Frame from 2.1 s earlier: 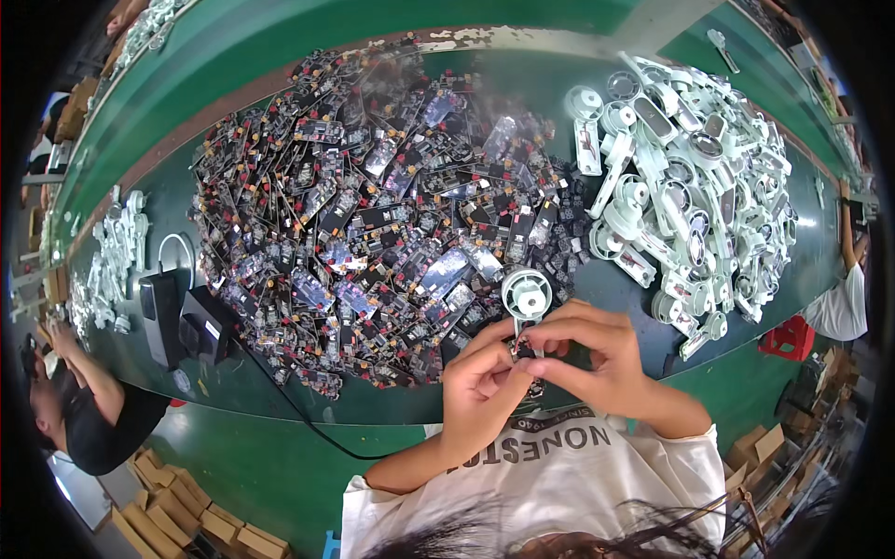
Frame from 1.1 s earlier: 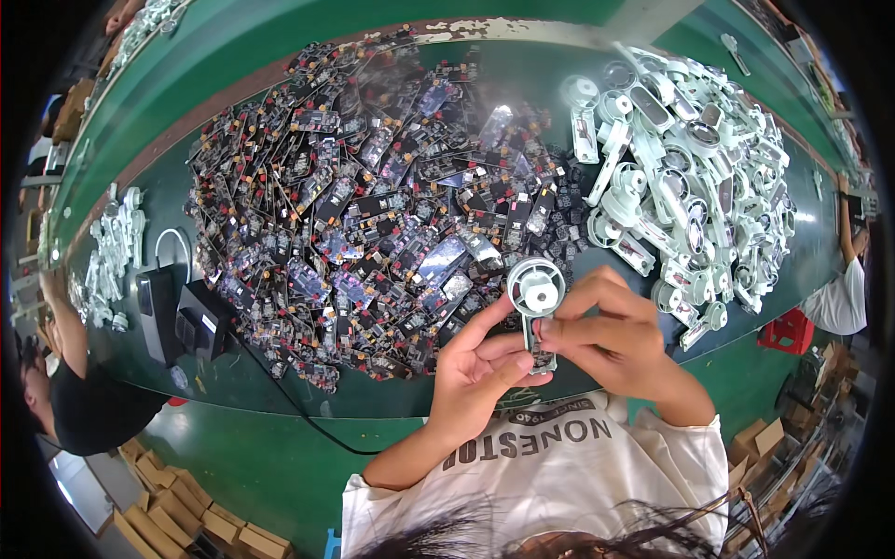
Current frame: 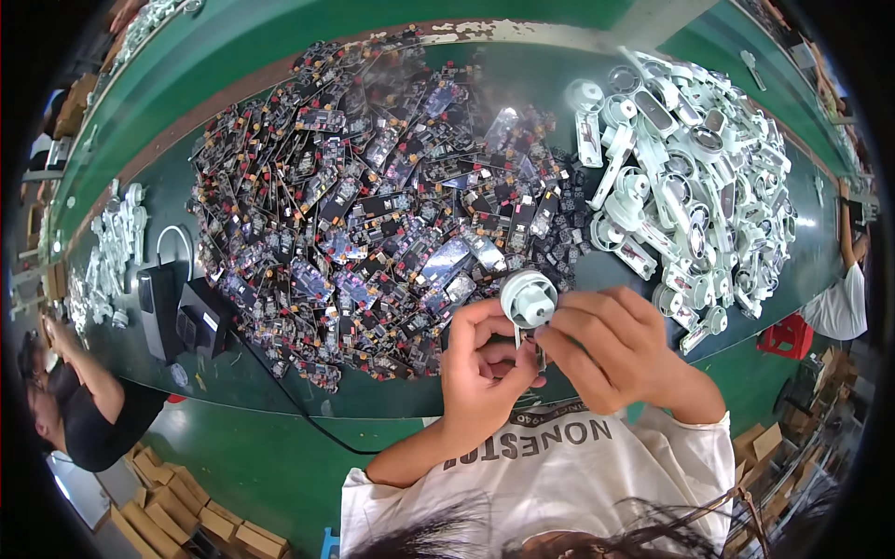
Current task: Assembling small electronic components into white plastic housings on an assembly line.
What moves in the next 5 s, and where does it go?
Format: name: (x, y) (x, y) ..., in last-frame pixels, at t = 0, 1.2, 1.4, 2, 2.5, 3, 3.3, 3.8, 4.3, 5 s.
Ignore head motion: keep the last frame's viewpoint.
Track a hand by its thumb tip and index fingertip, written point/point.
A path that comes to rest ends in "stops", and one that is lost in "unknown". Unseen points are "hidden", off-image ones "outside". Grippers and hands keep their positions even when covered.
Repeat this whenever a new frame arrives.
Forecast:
white plastic fan housing: (529, 312) outside stops
white plastic fan housing: (633, 218) (633, 218) (647, 233) (569, 292) (565, 285) (572, 271) (561, 283) (550, 284) (542, 288) (548, 281)
small circuit board with wires: hidden hidden (437, 345) (469, 349) (501, 352) (509, 335) (505, 327) (504, 335) (505, 337) hidden
left hand: (532, 349)/(509, 304) (462, 351)/(467, 325) (444, 353)/(455, 335) (499, 343)/(508, 329) (527, 336)/(521, 324) (507, 331)/(506, 316) (517, 334)/(502, 323) (512, 329)/(500, 334) (510, 335)/(502, 341) (516, 325)/(507, 326)
right hand: (558, 356)/(549, 324) (643, 238)/(645, 194) (636, 252)/(660, 211) (556, 315)/(556, 240) (552, 316)/(516, 307) (539, 322)/(540, 309) (527, 326)/(526, 315) (520, 329)/(520, 321) (522, 331)/(521, 322) (529, 324)/(528, 315)

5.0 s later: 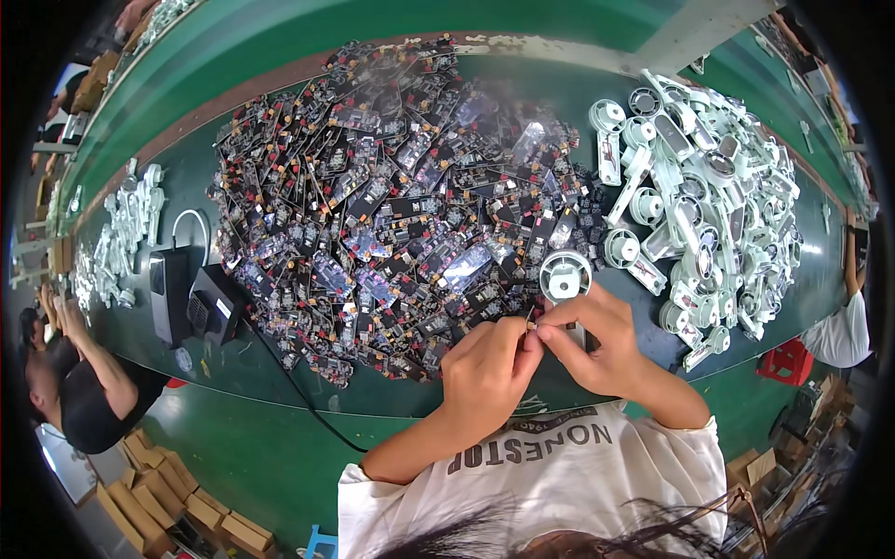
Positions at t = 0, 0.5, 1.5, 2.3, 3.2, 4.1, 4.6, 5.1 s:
white plastic fan housing: (565, 289) (555, 296) (533, 340) (533, 326) (533, 330) (542, 331) (537, 327) (547, 333)
small circuit board with wires: hidden hidden (518, 407) (515, 393) (519, 403) (562, 370) (561, 380) (552, 383)
left hand: (530, 331)/(521, 331) (529, 340)/(523, 336) (530, 391)/(504, 398) (517, 360)/(500, 376) (520, 374)/(510, 391) (531, 368)/(503, 308) (529, 363)/(524, 320) (530, 369)/(531, 328)
right hand: (543, 330)/(543, 322) (543, 333)/(544, 325) (627, 315)/(630, 293) (567, 351)/(565, 338) (544, 365)/(546, 348) (562, 352)/(554, 338) (558, 355)/(542, 345) (556, 366)/(553, 344)

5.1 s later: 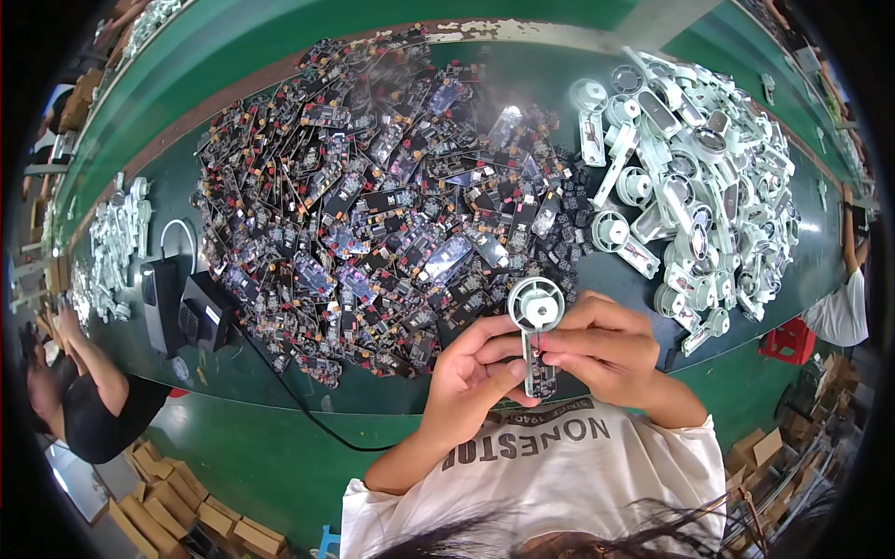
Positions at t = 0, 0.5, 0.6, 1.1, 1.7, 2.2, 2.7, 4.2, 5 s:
white plastic fan housing: (536, 323) (540, 312) (535, 315) (537, 318) (529, 218) outside (688, 35) stops
white plastic fan housing: (622, 242) (622, 242) (622, 242) (622, 242) (622, 242) (622, 242) (626, 240) (558, 274) (565, 286)
small circuit board with wires: hidden hidden hidden hidden hidden hidden (433, 352) (481, 347) (499, 342)
left hand: (520, 361)/(519, 318) (523, 361)/(523, 309) (521, 363)/(513, 307) (537, 360)/(516, 308) (546, 370)/(484, 264) (465, 373)/(479, 351) (410, 382)/(437, 357) (509, 333)/(500, 324) (521, 336)/(503, 334)
right hand: (546, 357)/(541, 335) (544, 355)/(546, 332) (542, 351)/(551, 328) (555, 354)/(549, 341) (569, 222)/(559, 215) outside (631, 256)/(615, 218) (530, 334)/(515, 305) (527, 329)/(531, 321)

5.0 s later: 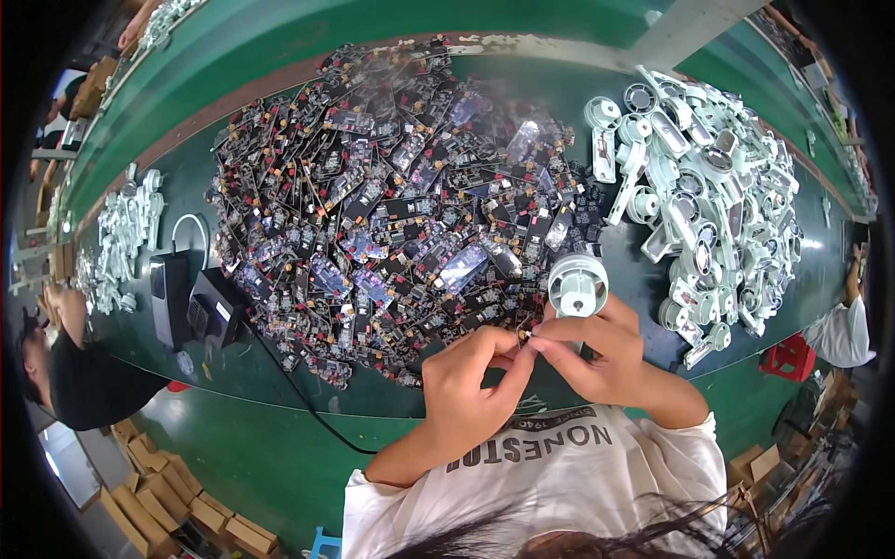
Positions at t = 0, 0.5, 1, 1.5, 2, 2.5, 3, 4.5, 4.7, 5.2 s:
white plastic fan housing: (576, 298) (563, 294) (556, 293) (578, 288) (570, 295) (556, 297) (521, 309) (522, 299) (526, 311) (520, 315)
small circuit board with wires: (510, 349) hidden hidden hidden hidden (523, 361) (509, 367) (541, 355) (555, 367) (534, 367)
left hand: (531, 344)/(514, 342) (525, 343)/(522, 341) (521, 342)/(520, 338) (536, 333)/(524, 339) (535, 333)/(527, 337) (526, 352)/(515, 360) (508, 359)/(493, 373) (526, 354)/(517, 367) (523, 359)/(503, 339) (521, 340)/(497, 290)
right hand: (538, 338)/(542, 330) (538, 343)/(541, 338) (534, 340)/(537, 335) (547, 331)/(549, 322) (544, 333)/(544, 322) (555, 352)/(524, 319) (579, 334)/(581, 322) (547, 349)/(541, 331) (553, 340)/(540, 326) (542, 351)/(530, 333)

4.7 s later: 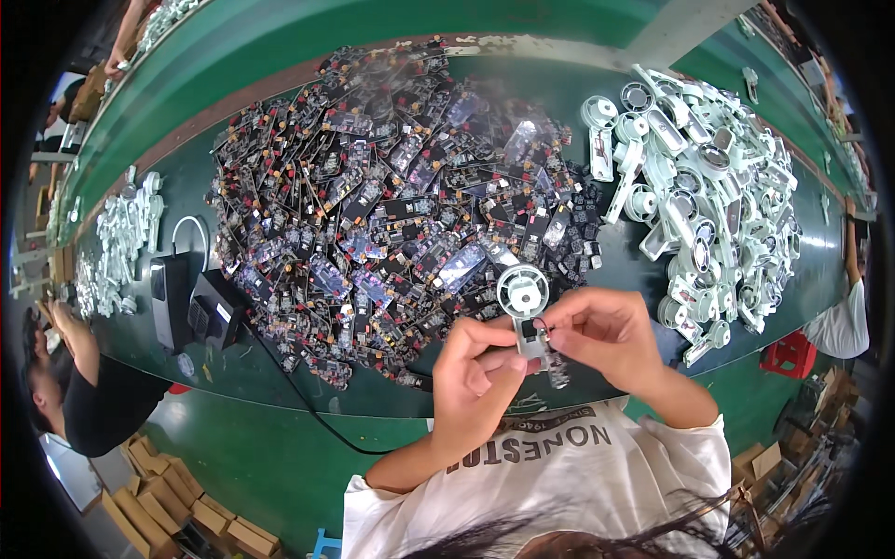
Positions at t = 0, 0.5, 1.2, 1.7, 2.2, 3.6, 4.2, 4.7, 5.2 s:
white plastic fan housing: (526, 309) (514, 317) (540, 299) (542, 307) (545, 292) (643, 13) stops
white plastic fan housing: (628, 170) (628, 170) (628, 170) (628, 170) (628, 170) (646, 253) (600, 304) (600, 293) (593, 287)
small circuit board with wires: (555, 366) (534, 365) (544, 348) (542, 353) hidden hidden hidden hidden hidden
small circuit board with wires: hidden hidden hidden hidden hidden (449, 352) hidden hidden (523, 319)
left hand: (523, 358)/(503, 338) (521, 339)/(497, 290) (525, 354)/(528, 310) (537, 352)/(522, 315) (535, 353)/(520, 301) (442, 361)/(445, 353) (540, 342)/(541, 327) (538, 333)/(536, 327) (531, 340)/(535, 327)
right hand: (553, 339)/(540, 325) (542, 350)/(530, 332) (553, 336)/(552, 319) (561, 332)/(559, 322) (553, 331)/(550, 319) (640, 269)/(639, 188) (574, 322)/(617, 268) (570, 322)/(546, 306) (556, 337)/(558, 322)

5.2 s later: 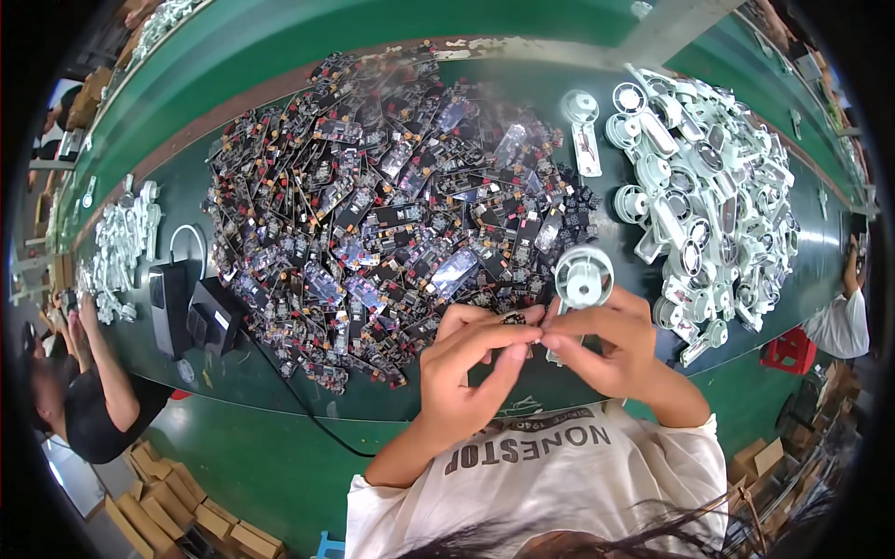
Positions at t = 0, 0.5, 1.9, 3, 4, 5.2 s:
white plastic fan housing: (580, 289) (569, 287) (575, 296) (562, 299) (538, 334) (521, 310)
small circuit board with wires: (512, 323) hidden hidden hidden (510, 413) (523, 393)
left hand: (520, 344)/(524, 331) (528, 335)/(518, 303) (526, 331)/(514, 336) (522, 330)/(509, 339) (512, 388)/(498, 393) (521, 371)/(505, 377)
right hand: (545, 340)/(546, 325) (537, 335)/(541, 327) (537, 336)/(543, 330) (532, 340)/(535, 335) (524, 387)/(503, 350) (549, 358)/(537, 334)

